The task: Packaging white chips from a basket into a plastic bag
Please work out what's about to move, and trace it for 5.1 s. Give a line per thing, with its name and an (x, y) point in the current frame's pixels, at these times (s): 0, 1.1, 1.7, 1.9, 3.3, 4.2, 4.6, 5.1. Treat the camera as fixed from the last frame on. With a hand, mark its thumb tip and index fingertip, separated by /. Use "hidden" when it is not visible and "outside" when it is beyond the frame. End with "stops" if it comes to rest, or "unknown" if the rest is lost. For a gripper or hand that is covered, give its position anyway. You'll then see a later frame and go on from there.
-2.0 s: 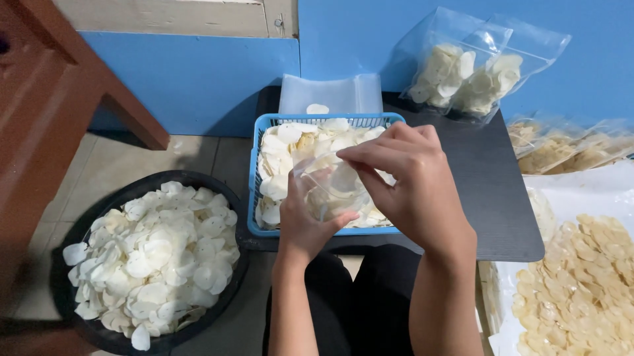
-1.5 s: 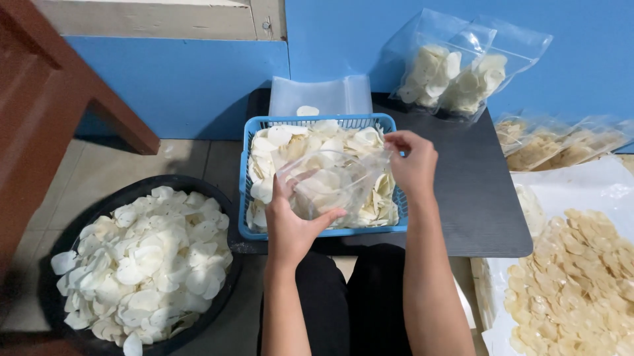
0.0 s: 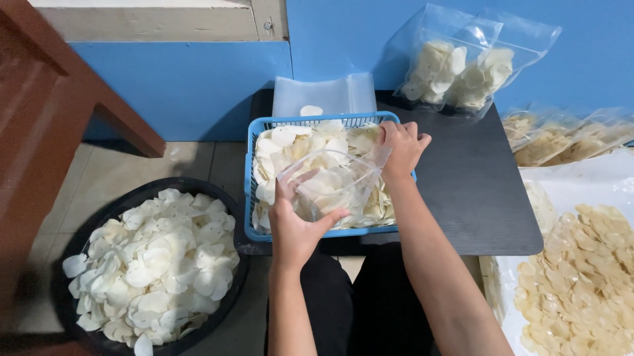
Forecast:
small stack of white chips: hidden hidden (368, 131) (348, 156) hidden hidden hidden hidden
left hand: (350, 215)/(303, 164) (351, 213)/(303, 163) (359, 216)/(312, 173) (352, 218)/(317, 177) (354, 230)/(308, 159) (309, 197)/(309, 186) (309, 187)/(310, 190) (306, 189)/(292, 188)
right hand: (382, 124)/(382, 133) (377, 133)/(373, 129) (368, 125)/(369, 105) (356, 152)/(360, 136) (354, 198)/(356, 144) (367, 174)/(364, 169) (353, 186)/(353, 182) (363, 178)/(364, 172)

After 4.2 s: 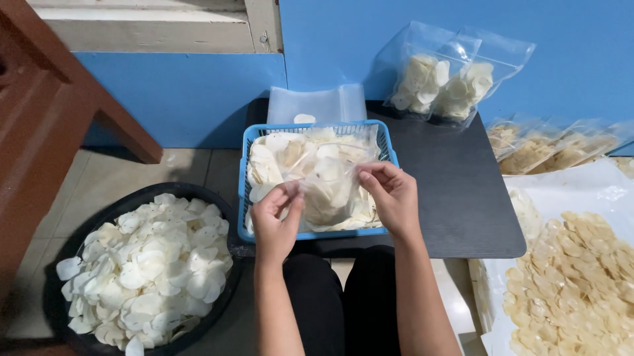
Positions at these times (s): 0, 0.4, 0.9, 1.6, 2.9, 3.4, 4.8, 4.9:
clear plastic zip bag: (330, 180) (330, 180) (327, 177) (330, 188) (300, 179) (291, 178) (316, 183) (315, 182)
left hand: (304, 197)/(304, 186) (304, 186)/(305, 190) (301, 188)/(288, 187) (347, 226)/(325, 170) (329, 203)/(292, 168) (327, 198)/(285, 166) (335, 214)/(305, 172) (335, 214)/(305, 172)
right hand: (360, 174)/(357, 170) (346, 187)/(347, 183) (356, 179)/(357, 173) (344, 227)/(337, 167) (347, 205)/(348, 195) (370, 179)/(371, 166) (364, 197)/(361, 191) (364, 184)/(368, 175)

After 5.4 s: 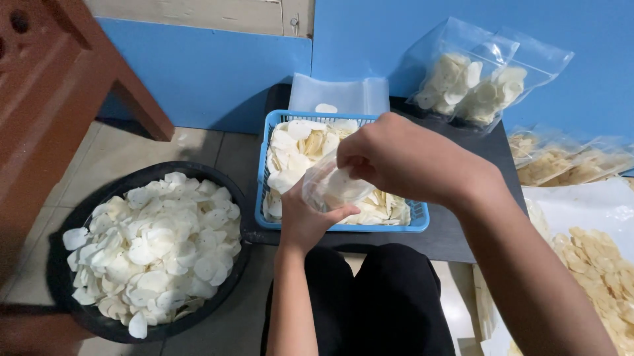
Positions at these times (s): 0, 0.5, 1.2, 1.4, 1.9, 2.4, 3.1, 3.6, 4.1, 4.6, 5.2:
clear plastic zip bag: (329, 186) (328, 184) (330, 178) (328, 180) (343, 177) (342, 172) (342, 171) (337, 178) (328, 191) stops
few white chips: (347, 184) (333, 186) hidden hidden hidden hidden hidden hidden hidden hidden hidden
small bunch of white chips: hidden hidden hidden hidden hidden hidden (392, 171) (383, 151) (335, 193) hidden hidden
left hand: (356, 210)/(337, 168) (362, 210)/(331, 169) (359, 206)/(333, 166) (355, 201)/(334, 166) (359, 205)/(329, 162) (361, 205)/(328, 162) (361, 203)/(326, 161) (359, 205)/(332, 167) (366, 211)/(338, 168) (366, 212)/(336, 167) (366, 213)/(344, 170)
right hand: (359, 175)/(348, 174) (331, 172)/(338, 190) (320, 198)/(342, 218) (308, 212)/(332, 218) (395, 167)/(396, 160) (354, 193)/(370, 185) (395, 174)/(401, 163) (408, 159)/(403, 139) (345, 190)/(348, 202) (342, 193)/(334, 187) (337, 198)/(338, 194)

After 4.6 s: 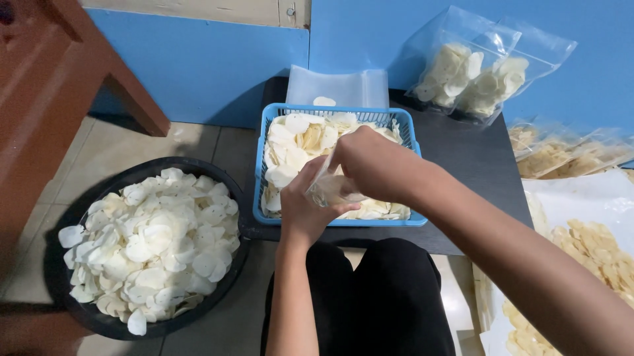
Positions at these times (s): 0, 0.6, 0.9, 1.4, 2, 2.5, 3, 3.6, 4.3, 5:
clear plastic zip bag: (329, 185) (332, 186) (334, 185) (346, 182) (339, 163) (340, 165) (345, 166) (346, 187) (339, 189) (340, 189)
few white chips: hidden hidden hidden hidden hidden hidden (383, 166) (360, 178) hidden hidden
left hand: (366, 206)/(337, 160) (367, 206)/(345, 163) (370, 207)/(344, 163) (369, 208)/(342, 160) (361, 193)/(321, 156) (364, 197)/(323, 158) (363, 198)/(325, 155) (366, 213)/(345, 171) (363, 218)/(344, 167) (367, 217)/(346, 163)
right hand: (343, 186)/(335, 180) (338, 191)/(339, 187) (350, 189)/(343, 189) (357, 160)/(349, 162) (380, 184)/(385, 168) (361, 187)/(367, 178) (385, 174)/(391, 161) (385, 177)/(384, 172) (357, 180)/(359, 189) (352, 172)/(358, 186)

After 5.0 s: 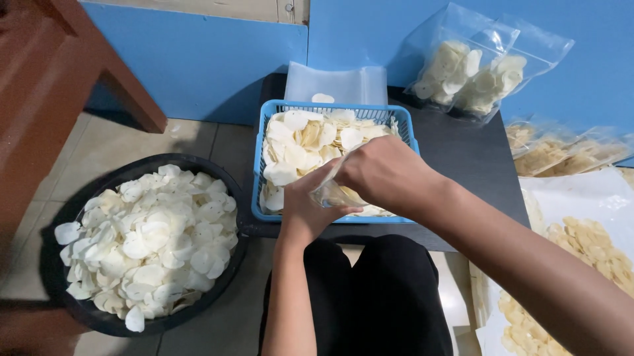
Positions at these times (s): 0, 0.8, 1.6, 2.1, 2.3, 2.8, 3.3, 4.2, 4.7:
clear plastic zip bag: (337, 185) (337, 179) (338, 166) (336, 163) (339, 163) (341, 168) (346, 178) stops
thin stack of white chips: hidden hidden hidden hidden hidden (369, 200) (380, 161) (340, 188) hidden
left hand: (363, 213)/(342, 159) (361, 210)/(339, 158) (360, 192)/(324, 159) (357, 195)/(321, 150) (359, 195)/(323, 151) (359, 200)/(326, 153) (363, 208)/(338, 156) (367, 211)/(344, 158) (362, 202)/(342, 159)
right hand: (348, 169)/(354, 182) (332, 228)/(340, 179) (363, 202)/(367, 185) (364, 204)/(365, 192) (360, 212)/(362, 187) (367, 207)/(371, 194) (402, 167)/(395, 150) (364, 192)/(371, 202) (362, 194)/(359, 195)

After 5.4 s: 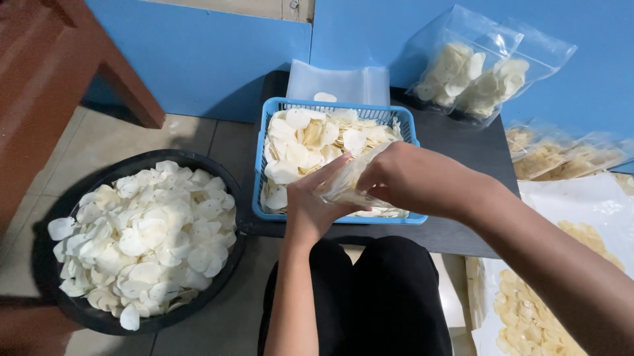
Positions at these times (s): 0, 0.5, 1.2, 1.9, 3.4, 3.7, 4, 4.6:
clear plastic zip bag: (349, 180) (348, 179) (350, 181) (347, 181) (342, 163) (348, 174) (345, 178) (344, 170)
left hand: (370, 206)/(348, 157) (373, 200)/(347, 157) (373, 206)/(349, 159) (375, 208)/(351, 158) (362, 187)/(334, 146) (369, 210)/(341, 152) (355, 196)/(336, 167) (364, 199)/(339, 150)
right hand: (370, 193)/(368, 199) (367, 195)/(354, 196) (368, 196)/(367, 192) (368, 195)/(369, 191) (388, 161)/(419, 95) (357, 218)/(347, 147) (349, 201)/(350, 166) (412, 145)/(406, 141)

